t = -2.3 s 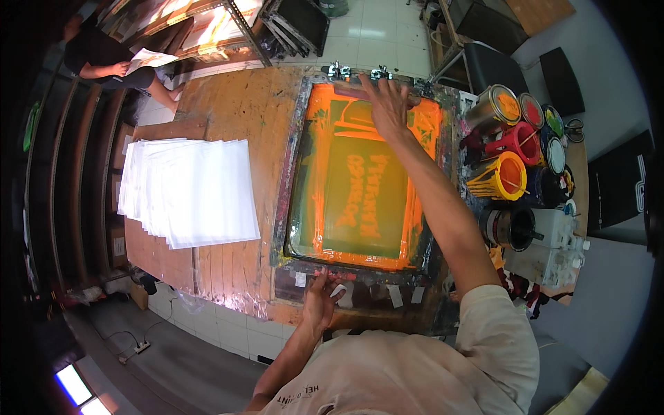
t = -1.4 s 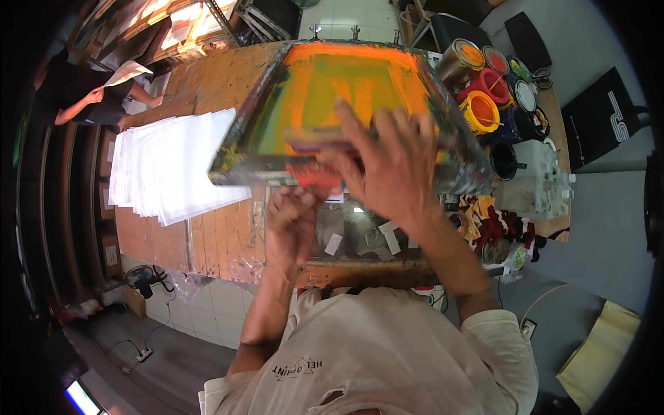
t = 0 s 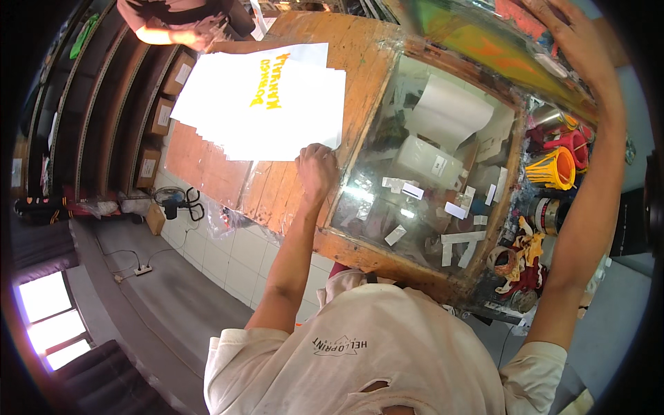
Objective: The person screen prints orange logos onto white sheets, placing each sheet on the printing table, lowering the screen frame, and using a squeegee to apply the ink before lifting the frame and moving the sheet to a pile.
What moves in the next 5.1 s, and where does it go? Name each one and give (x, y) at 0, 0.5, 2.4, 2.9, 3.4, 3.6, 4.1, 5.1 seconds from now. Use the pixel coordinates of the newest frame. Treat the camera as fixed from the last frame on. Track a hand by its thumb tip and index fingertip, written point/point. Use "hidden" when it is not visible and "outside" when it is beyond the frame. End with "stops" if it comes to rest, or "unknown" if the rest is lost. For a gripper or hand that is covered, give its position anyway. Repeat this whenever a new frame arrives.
screen printing frame with orange ink: (488, 44) (502, 42) (485, 33) (454, 14) outside (497, 124) (445, 136) (441, 138)
squeegee: hidden hidden hidden hidden hidden (488, 101) (433, 192) (482, 88)
white sheet: (296, 119) (373, 134) (460, 149) (457, 148) (455, 171) stops
left hand: (330, 156)/(329, 153) (407, 160)/(395, 137) (437, 223)/(445, 198) (438, 224)/(445, 198) (437, 216)/(439, 190) (421, 189)/(420, 159) (384, 200)/(392, 209) (387, 207)/(391, 218)
right hand: outside/(528, 13) outside/(539, 26) (534, 15)/(529, 30) unknown

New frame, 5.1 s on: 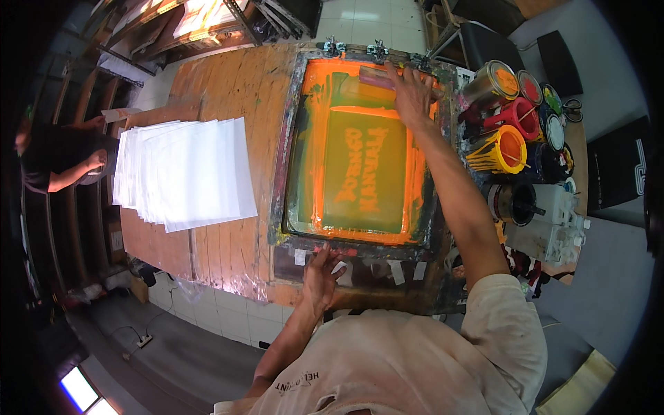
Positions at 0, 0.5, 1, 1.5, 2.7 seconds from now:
screen printing frame with orange ink: (361, 156) (364, 154) (371, 142) (360, 59) (361, 53)
squeegee: (397, 83) (372, 195) (386, 154) hidden hidden
white sheet: (368, 209) (368, 209) (368, 209) (343, 155) (148, 193)
left hand: (322, 245)/(330, 254) (329, 242)/(330, 247) (293, 191)/(311, 181) (277, 160)/(271, 164) (308, 189)/(291, 171)
right hand: (401, 88)/(388, 61) (378, 200)/(355, 172) (362, 170)/(394, 114) outside/(447, 10) outside

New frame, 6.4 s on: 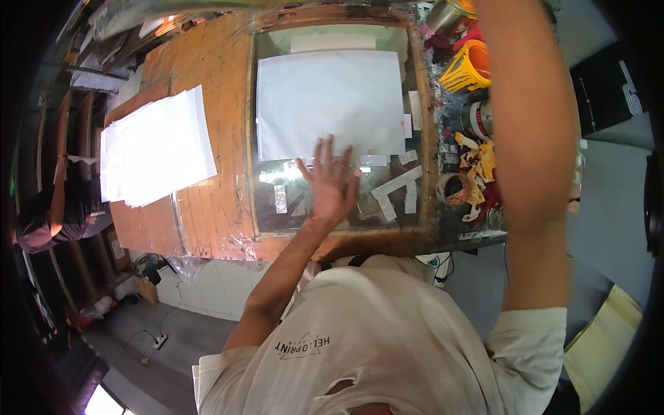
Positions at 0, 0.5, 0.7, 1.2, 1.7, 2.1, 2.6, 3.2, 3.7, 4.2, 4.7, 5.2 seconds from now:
screen printing frame with orange ink: (166, 12) (331, 88) (330, 91) (333, 90) (328, 91) (317, 80) outside outside outside outside outside outside
squeegee: hidden (342, 145) (341, 156) (335, 49) (329, 65) (330, 151) outside hidden hidden hidden hidden hidden
white sheet: (330, 106) hidden hidden hidden hidden hidden (329, 97) (125, 99) stops
white sheet: hidden hidden hidden hidden hidden hidden hidden (167, 156) (206, 147) (295, 104) (330, 94) (329, 105)
left hand: (358, 170)/(346, 142) (297, 180)/(314, 181) (300, 184)/(315, 187) (304, 185)/(315, 192) (308, 187)/(314, 192) (299, 184)/(305, 176) (272, 119)/(257, 123) (183, 156)/(166, 155) (258, 163)/(255, 156) (335, 128)/(327, 105) (362, 148)/(354, 120) (366, 174)/(357, 147)
right hand: outside (344, 149)/(323, 120) (343, 155)/(322, 129) (336, 55)/(317, 28) (335, 69)/(307, 48) (323, 162)/(302, 119) outside unknown

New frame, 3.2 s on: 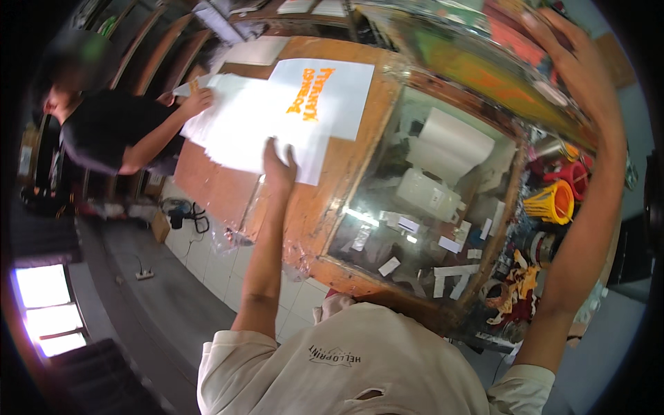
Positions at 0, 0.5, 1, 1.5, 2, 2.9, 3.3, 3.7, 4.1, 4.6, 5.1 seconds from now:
screen printing frame with orange ink: (477, 64) (489, 75) (511, 98) (496, 86) (479, 77) (478, 70) (475, 69) (472, 112) (467, 148) (461, 175) (444, 169)
squeegee: hidden hidden hidden hidden hidden hidden hidden hidden hidden (442, 231) (430, 221)
white sheet: (275, 140) (318, 156) (409, 165) (440, 172) (435, 180) (436, 181) (435, 181) (435, 181) (433, 182) hidden hidden
left hand: (290, 149)/(274, 139) (356, 196)/(356, 189) (431, 202)/(433, 179) (442, 228)/(447, 203) (435, 251)/(439, 225) (433, 252)/(439, 228) unknown
right hand: (529, 19)/(543, 18) (525, 32)/(534, 40) (526, 41)/(539, 69) (518, 44)/(533, 67) (519, 51)/(532, 72) (520, 50)/(528, 69) (518, 46)/(526, 64) unknown

